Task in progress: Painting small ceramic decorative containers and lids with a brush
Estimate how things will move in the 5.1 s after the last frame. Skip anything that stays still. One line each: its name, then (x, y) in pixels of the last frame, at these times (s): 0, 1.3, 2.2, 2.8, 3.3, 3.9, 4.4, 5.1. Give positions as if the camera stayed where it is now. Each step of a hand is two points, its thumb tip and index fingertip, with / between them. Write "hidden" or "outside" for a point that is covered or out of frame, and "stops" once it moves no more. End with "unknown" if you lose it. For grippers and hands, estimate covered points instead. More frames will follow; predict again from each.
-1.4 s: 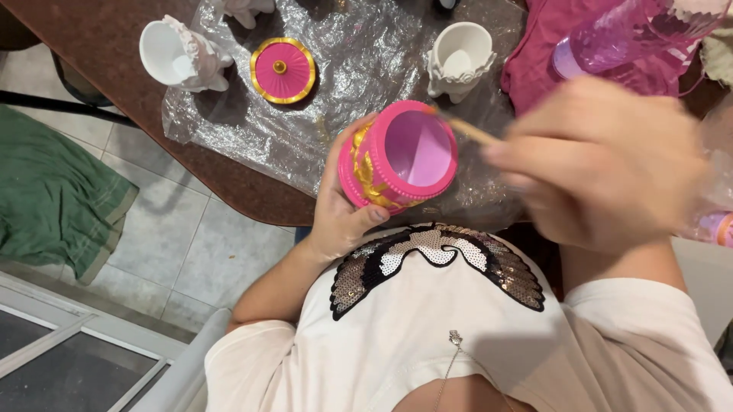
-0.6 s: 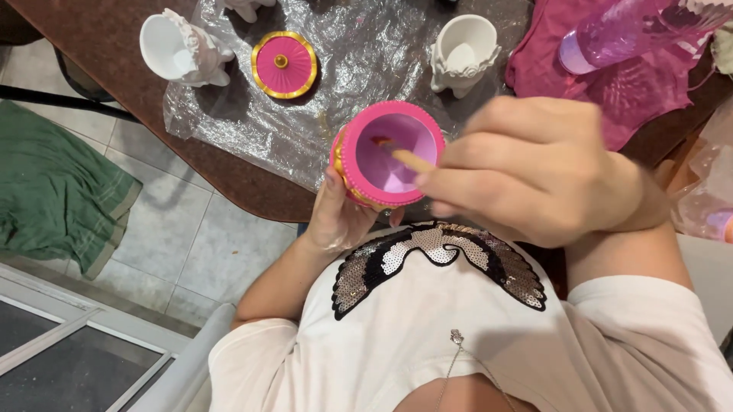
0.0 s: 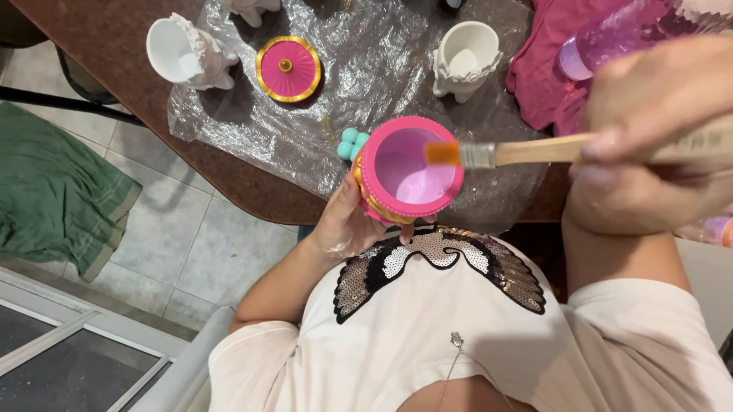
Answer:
pink and gold ceramic container: (408, 171) (403, 175) (394, 174) (403, 177) (402, 176) (389, 175) (402, 193) (380, 171)
flat wooden paintbrush with orange bristles: (567, 149) (429, 167) (436, 185) (535, 151) (482, 164) (565, 172) (426, 194) (428, 180)
left hand: (353, 183)/(405, 151) (355, 184)/(405, 147) (367, 226)/(405, 161) (378, 228)/(400, 148) (388, 230)/(382, 145) (355, 229)/(393, 150) (381, 250)/(389, 149) (403, 229)/(337, 144)
right hand: (577, 169)/(599, 140) (430, 180)/(430, 173) (444, 221)/(438, 185) (567, 182)/(536, 144) (498, 194)/(495, 166) (593, 183)/(601, 155) (439, 213)/(421, 213) (435, 206)/(421, 186)

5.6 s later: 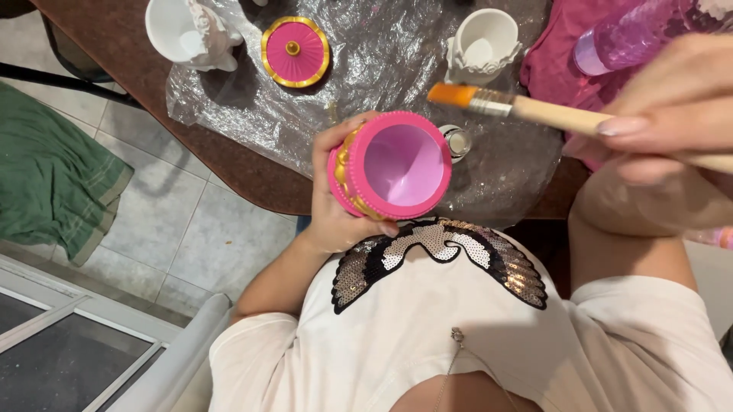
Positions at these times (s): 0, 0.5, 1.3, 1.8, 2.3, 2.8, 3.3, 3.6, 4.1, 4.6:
pink and gold ceramic container: (391, 166) (384, 170) (385, 169) (388, 165) (392, 161) (393, 164) (397, 168) (402, 177) (405, 180) (405, 184)
flat wooden paintbrush with orange bristles: (578, 121) (481, 188) (477, 225) (518, 225) (509, 231) (556, 205) (541, 215) (490, 186) (467, 205) (509, 223)
left hand: (391, 233)/(352, 126) (405, 222)/(338, 142) (401, 218)/(336, 143) (407, 221)/(340, 140) (409, 222)/(344, 135) (397, 233)/(350, 125) (387, 236)/(360, 131) (384, 239)/(377, 138) (386, 245)/(379, 136) (383, 249)/(379, 139)
right hand: (633, 178)/(597, 142) (513, 211)/(506, 195) (495, 252)/(494, 233) (545, 249)/(536, 230) (537, 254)/(512, 233) (602, 226)/(558, 207) (577, 235)/(539, 219) (527, 214)/(505, 186) (515, 232)/(479, 207) (559, 248)/(517, 231)

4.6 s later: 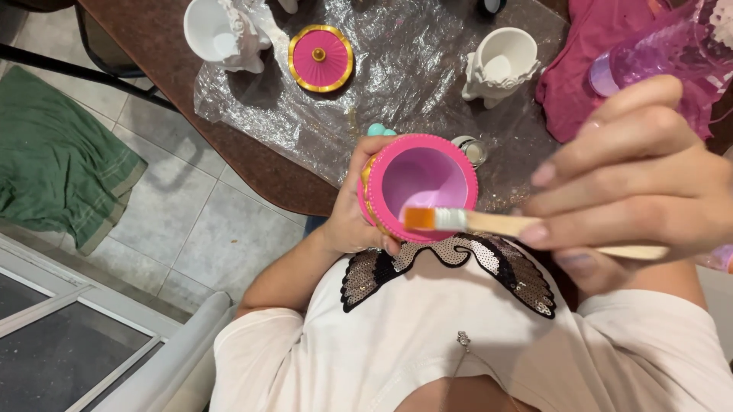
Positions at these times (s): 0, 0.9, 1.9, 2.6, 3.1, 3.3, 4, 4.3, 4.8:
pink and gold ceramic container: (418, 189) (376, 164) (369, 170) (342, 153) (369, 171) (379, 174) (419, 191) (424, 198) (430, 199)
flat wooden paintbrush with orange bristles: (525, 228) (521, 108) (518, 82) (519, 116) (559, 99) (534, 116) (511, 89) (512, 82) (505, 87)
left hand: (394, 251)/(395, 143) (412, 208)/(324, 146) (396, 230)/(312, 148) (382, 223)/(327, 126) (380, 243)/(347, 130) (377, 253)/(353, 134) (405, 243)/(394, 146) (408, 250)/(403, 151) (409, 254)/(408, 152)
right hand: (573, 253)/(531, 236) (551, 31)/(520, 74) outside/(521, 52) (553, 115)/(536, 104) (560, 106)/(546, 101) (567, 110)/(549, 106) (530, 17)/(518, 51) (533, 10)/(515, 47) (521, 17)/(506, 56)

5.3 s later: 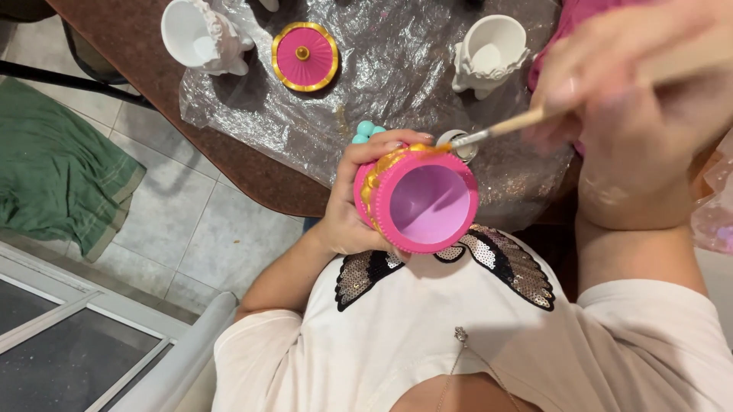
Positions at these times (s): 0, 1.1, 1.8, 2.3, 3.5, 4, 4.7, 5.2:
pink and gold ceramic container: (417, 197) (377, 162) (370, 153) (381, 155) (407, 159) stops
flat wooden paintbrush with orange bristles: (555, 109) (509, 165) (507, 193) (454, 214) (612, 110) (573, 152) (578, 165) (525, 153)
left hand: (398, 249)/(392, 150) (394, 225)/(328, 135) (403, 203)/(319, 138) (403, 207)/(335, 136) (424, 204)/(372, 122) (426, 198)/(375, 130) stops
right hand: (608, 66)/(564, 99) (524, 204)/(502, 160) (530, 232)/(520, 200) (467, 241)/(462, 213) (648, 94)/(649, 88) (610, 162)/(598, 152) (604, 179)/(601, 173) (558, 143)/(547, 151)

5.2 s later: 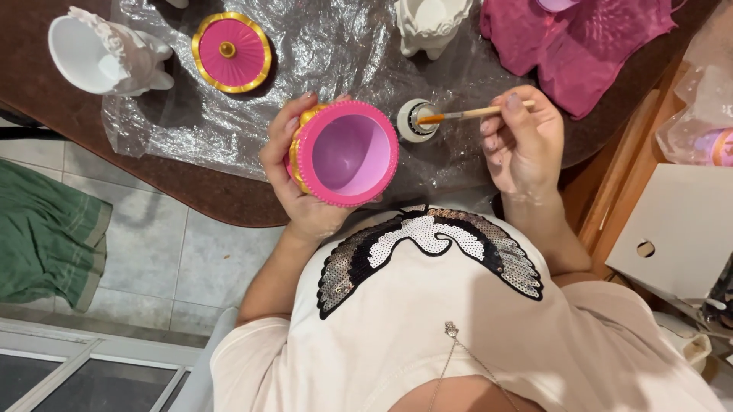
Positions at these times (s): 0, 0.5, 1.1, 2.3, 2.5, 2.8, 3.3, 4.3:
pink and gold ceramic container: (345, 152) (343, 154) (344, 155) (344, 162) (346, 163) (354, 166) (357, 169) (361, 172)
flat wooden paintbrush with orange bristles: (478, 112) (509, 117) (502, 131) (506, 70) (506, 169) (400, 212) stops
left hand: (370, 188)/(295, 129) (374, 198)/(292, 130) (371, 189)/(295, 132) (350, 195)/(290, 129) (342, 176)/(300, 132) (347, 198)/(310, 143) (343, 188)/(314, 145) (336, 204)/(318, 153)
right hand: (508, 94)/(500, 105) (535, 104)/(538, 111) (538, 136)/(511, 131) (548, 32)/(530, 49) (565, 170)/(566, 203) (409, 233)/(397, 225) (397, 235)/(397, 223) (409, 235)/(402, 217)

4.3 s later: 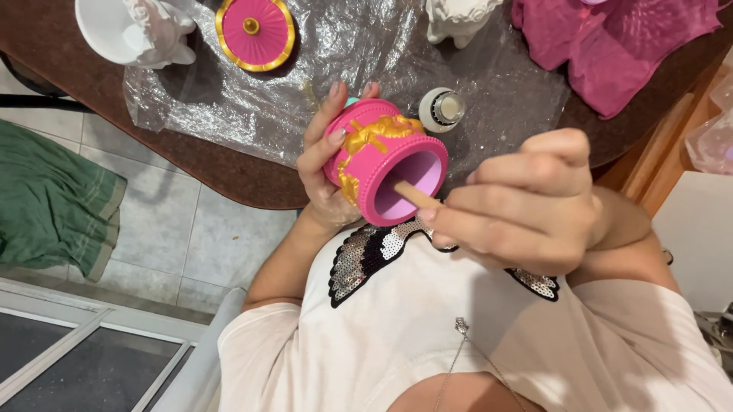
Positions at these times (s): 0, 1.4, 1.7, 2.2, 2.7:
pink and gold ceramic container: (386, 161) (389, 165) (388, 164) (382, 160) (317, 135)
flat wooden paintbrush with orange bristles: (426, 203) (465, 188) (514, 214) (466, 171) (688, 92)
left hand: (357, 193)/(344, 139) (379, 174)/(346, 150) (382, 171)/(346, 147) (385, 189)/(348, 175) (367, 179)/(251, 112)
right hand: (434, 229)/(427, 210) (472, 202)/(454, 189) (552, 225)/(525, 207) (479, 182)/(472, 162) (697, 108)/(681, 146)

